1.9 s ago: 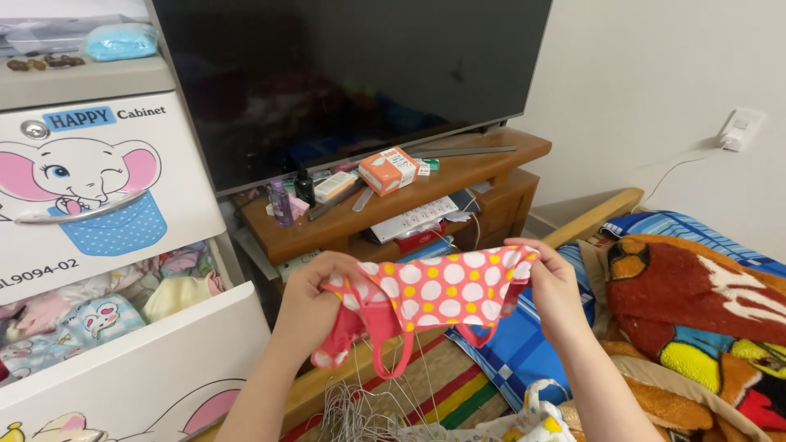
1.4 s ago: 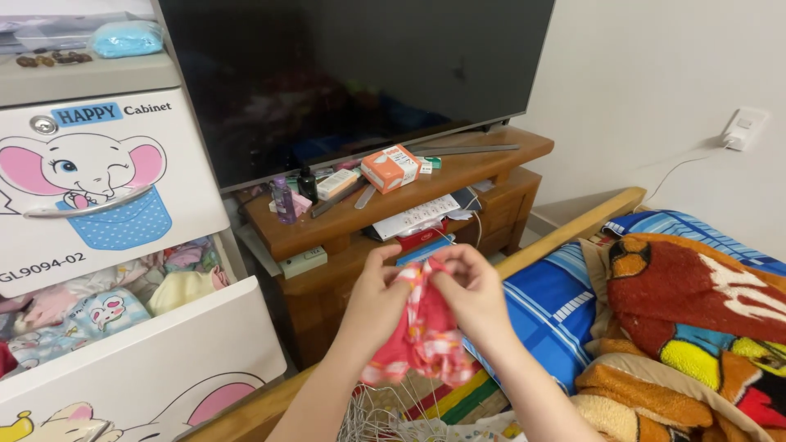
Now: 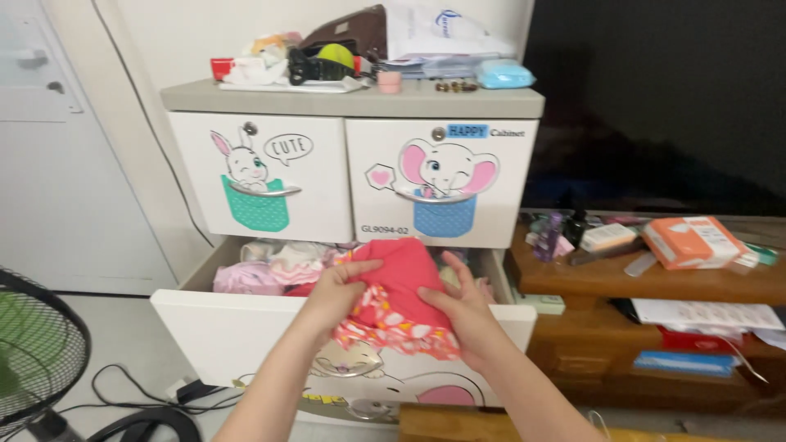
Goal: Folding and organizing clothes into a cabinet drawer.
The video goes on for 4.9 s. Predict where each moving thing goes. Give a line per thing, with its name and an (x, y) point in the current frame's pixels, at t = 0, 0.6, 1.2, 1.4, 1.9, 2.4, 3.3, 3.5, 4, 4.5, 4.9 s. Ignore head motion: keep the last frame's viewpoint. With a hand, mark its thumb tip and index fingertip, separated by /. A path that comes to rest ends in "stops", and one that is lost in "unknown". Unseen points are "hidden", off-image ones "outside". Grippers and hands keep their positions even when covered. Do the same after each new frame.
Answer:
pink polka-dot garment: (393, 298) (319, 279) (305, 279) (326, 296) (319, 271) stops
wide white drawer with crowned cat picture: (341, 350) (341, 350) (341, 350) (341, 350) (341, 350) (341, 350) (341, 350) (341, 350) (330, 347) (353, 325) (356, 304)
left hand: (366, 291)/(383, 264) (300, 274)/(312, 270) (341, 285)/(344, 267) (329, 318)/(344, 292) (370, 260)/(367, 262) (561, 289)/(567, 288) outside (624, 367)/(624, 356) (368, 339)/(358, 303) (380, 310)/(366, 281) (382, 286)/(353, 228)
right hand: (422, 293)/(442, 258) (373, 277)/(381, 250) (369, 284)/(366, 271) (368, 283)/(365, 272) (378, 280)/(375, 260) (580, 310)/(565, 291) outside (627, 413)/(634, 370) (450, 342)/(445, 307) (440, 312)/(422, 283) (428, 295)/(418, 262)

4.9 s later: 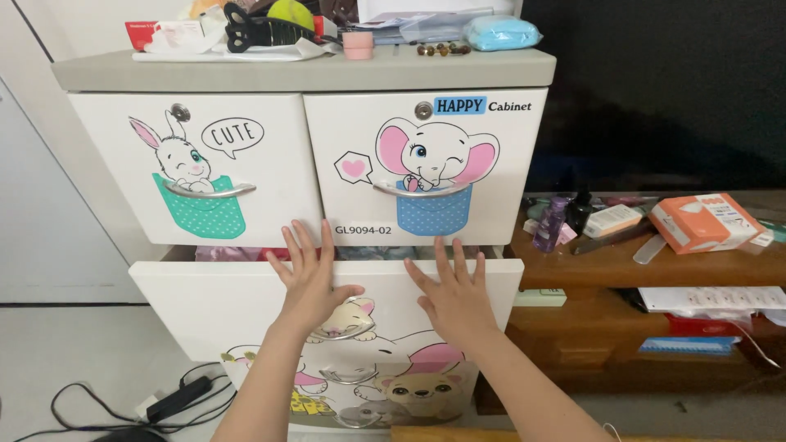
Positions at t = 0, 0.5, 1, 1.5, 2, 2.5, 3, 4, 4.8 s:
wide white drawer with crowned cat picture: (334, 313) (337, 286) (343, 282) (341, 301) (625, 386) stops
left hand: (365, 291)/(324, 222) (366, 274)/(327, 211) (365, 263)/(331, 207) (425, 275)/(408, 227) (736, 426)/(714, 342) outside outside outside outside
right hand: (421, 299)/(406, 260) (418, 281)/(408, 246) (418, 278)/(409, 242) (438, 310)/(434, 255) outside/(712, 366) outside outside outside outside

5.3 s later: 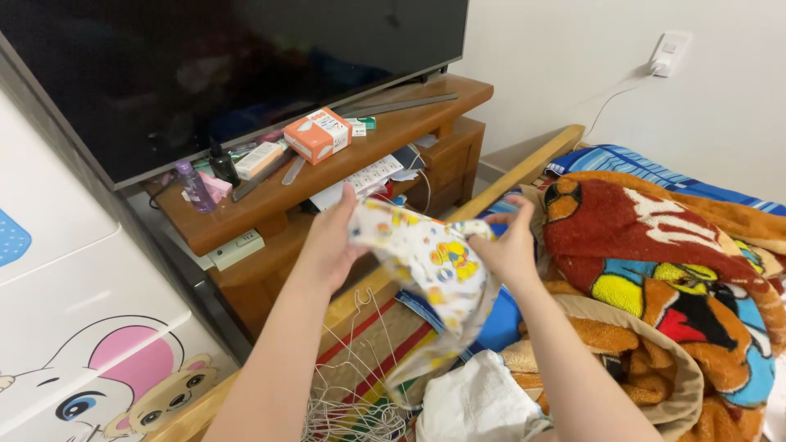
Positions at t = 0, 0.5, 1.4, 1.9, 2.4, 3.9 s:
white bib with yellow cartoon print: (436, 264) (432, 246) (431, 222) (400, 261) (361, 265) (383, 271)
left hand: (345, 187)/(376, 202) (306, 181)/(330, 195) (311, 236)/(296, 258) (391, 201)/(392, 208) (393, 187)/(393, 196) (348, 224)/(304, 198)
right hand: (475, 235)/(508, 200) (513, 209)/(482, 206) (503, 153)/(497, 144) (414, 200)/(427, 170) (423, 276)/(402, 247) (397, 290)/(390, 277)

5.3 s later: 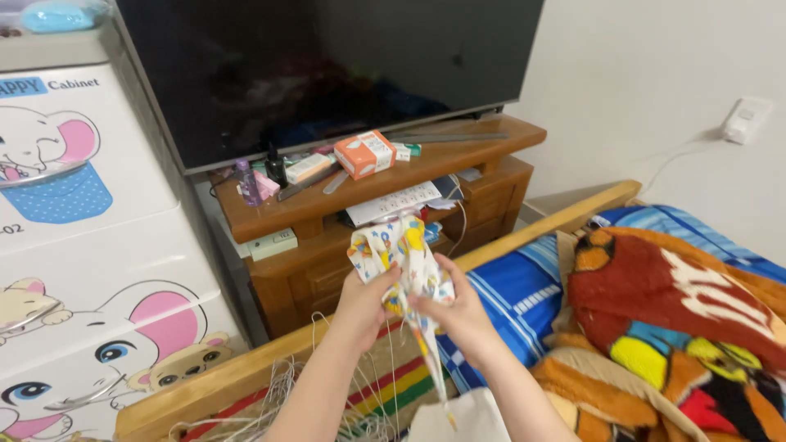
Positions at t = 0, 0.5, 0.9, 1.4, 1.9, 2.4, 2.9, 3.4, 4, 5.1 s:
white bib with yellow cartoon print: (399, 268) (436, 388) (433, 430) (348, 403) (410, 396) (401, 410) (413, 421) stops
green and white cloth with blue trim: (457, 420) (457, 420) (457, 420) (457, 420) (457, 420) (457, 420) outside (508, 414) (440, 318) (471, 374)
left hand: (396, 272)/(397, 261) (411, 289)/(407, 272) (388, 295)/(380, 280) (331, 320)/(323, 304) (375, 342)/(348, 326) (363, 372)/(335, 335) (446, 370)/(447, 349) (488, 370)/(478, 334) (386, 261)/(395, 262) (335, 296)/(336, 305)
right hand: (412, 301)/(430, 259) (439, 302)/(440, 289) (442, 312)/(452, 289) (360, 332)/(371, 305) (400, 351)/(411, 329) outside/(437, 408) (488, 437)/(483, 402) (483, 334)/(485, 337) (461, 352)/(466, 313) (499, 295)/(517, 308)

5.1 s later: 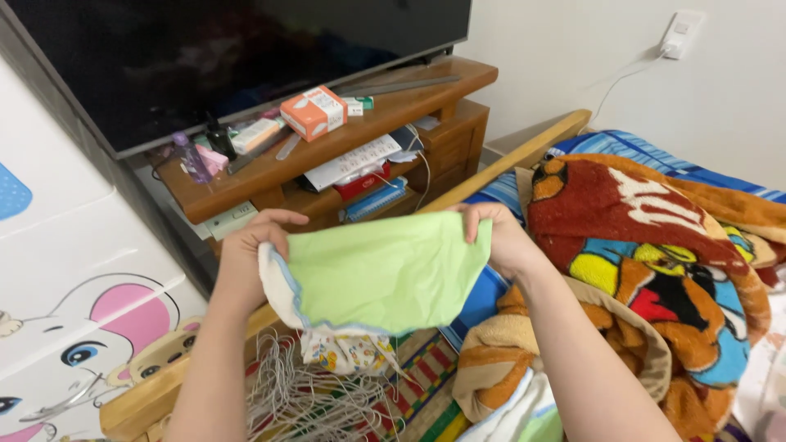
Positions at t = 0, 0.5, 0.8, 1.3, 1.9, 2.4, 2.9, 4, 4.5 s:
white bib with yellow cartoon print: (346, 351) hidden hidden hidden hidden hidden hidden (352, 276) (251, 201)
green and white cloth with blue trim: hidden (376, 336) (358, 347) (342, 365) (342, 365) (342, 365) (342, 365) hidden (257, 403)
green and white cloth with blue trim: (522, 415) (522, 415) (522, 415) (525, 409) (401, 304) (363, 313) (381, 293) (303, 338) (261, 299)
left hand: (287, 254)/(288, 262) (305, 319)/(318, 321) (304, 323)/(309, 303) (358, 298)/(358, 285) (401, 287)/(396, 274) (390, 223)/(382, 226) (340, 272)/(350, 253) (344, 310)/(343, 301) (264, 260)/(299, 226)
right hand: (453, 230)/(470, 239) (441, 271)/(428, 293) (445, 356)/(440, 350) (444, 412)/(442, 409) (416, 252)/(421, 250) (373, 328)/(404, 232) (413, 286)/(408, 263) (376, 312)/(387, 281) (347, 229)/(345, 202)

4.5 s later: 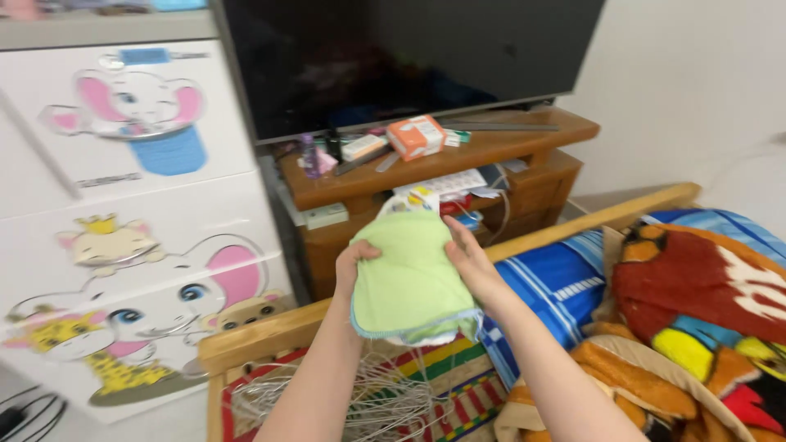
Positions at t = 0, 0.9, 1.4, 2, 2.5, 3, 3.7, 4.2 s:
white bib with yellow cartoon print: (415, 200) (157, 290) (55, 313) hidden hidden outside hidden hidden
green and white cloth with blue trim: (430, 334) outside outside outside outside outside outside (16, 144)
green and white cloth with blue trim: (411, 273) (254, 376) (209, 353) (32, 390) outside outside outside (54, 183)
left hand: (377, 253)/(406, 232) (190, 378)/(221, 322) (92, 377)/(100, 337) outside outside outside outside (99, 224)/(121, 226)
right hand: (447, 242)/(444, 219) (332, 271)/(301, 257) (288, 243)/(245, 227) (205, 241)/(164, 229) (121, 204)/(94, 196) (113, 155)/(86, 146) (128, 131)/(101, 127) (145, 178)/(120, 188)

